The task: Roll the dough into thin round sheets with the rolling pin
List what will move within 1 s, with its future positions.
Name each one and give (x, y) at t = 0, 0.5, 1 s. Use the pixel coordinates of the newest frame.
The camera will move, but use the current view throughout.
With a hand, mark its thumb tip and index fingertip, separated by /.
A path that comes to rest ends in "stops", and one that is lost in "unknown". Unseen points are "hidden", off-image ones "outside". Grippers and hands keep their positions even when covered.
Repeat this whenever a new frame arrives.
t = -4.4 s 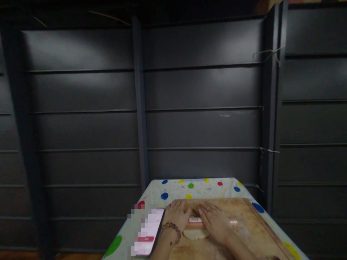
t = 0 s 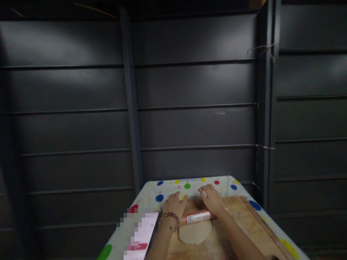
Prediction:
wooden rolling pin with red label: (197, 217) (198, 219) (204, 228)
right hand: (202, 191)/(199, 192) (202, 195)/(201, 198) (202, 238)/(198, 223)

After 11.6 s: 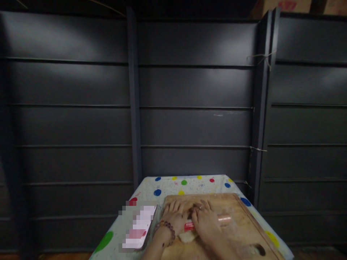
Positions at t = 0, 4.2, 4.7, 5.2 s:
wooden rolling pin with red label: (195, 225) (192, 219) (198, 224) (195, 217)
right hand: (196, 212)/(191, 213) (188, 202)/(185, 200) (194, 205)/(191, 208) (192, 218)/(193, 215)

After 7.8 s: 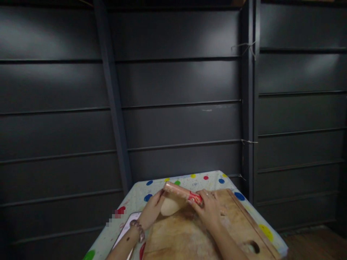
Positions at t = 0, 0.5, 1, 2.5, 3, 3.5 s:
wooden rolling pin with red label: (194, 197) (198, 194) (196, 195) (188, 215) (188, 216) (190, 222)

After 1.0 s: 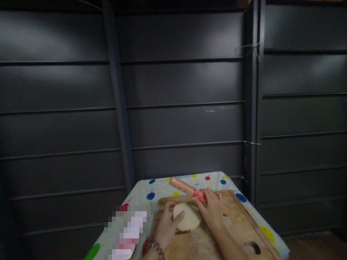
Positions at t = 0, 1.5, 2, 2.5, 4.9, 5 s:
wooden rolling pin with red label: (198, 194) (189, 214) (190, 215) (191, 221) (191, 229) (192, 231)

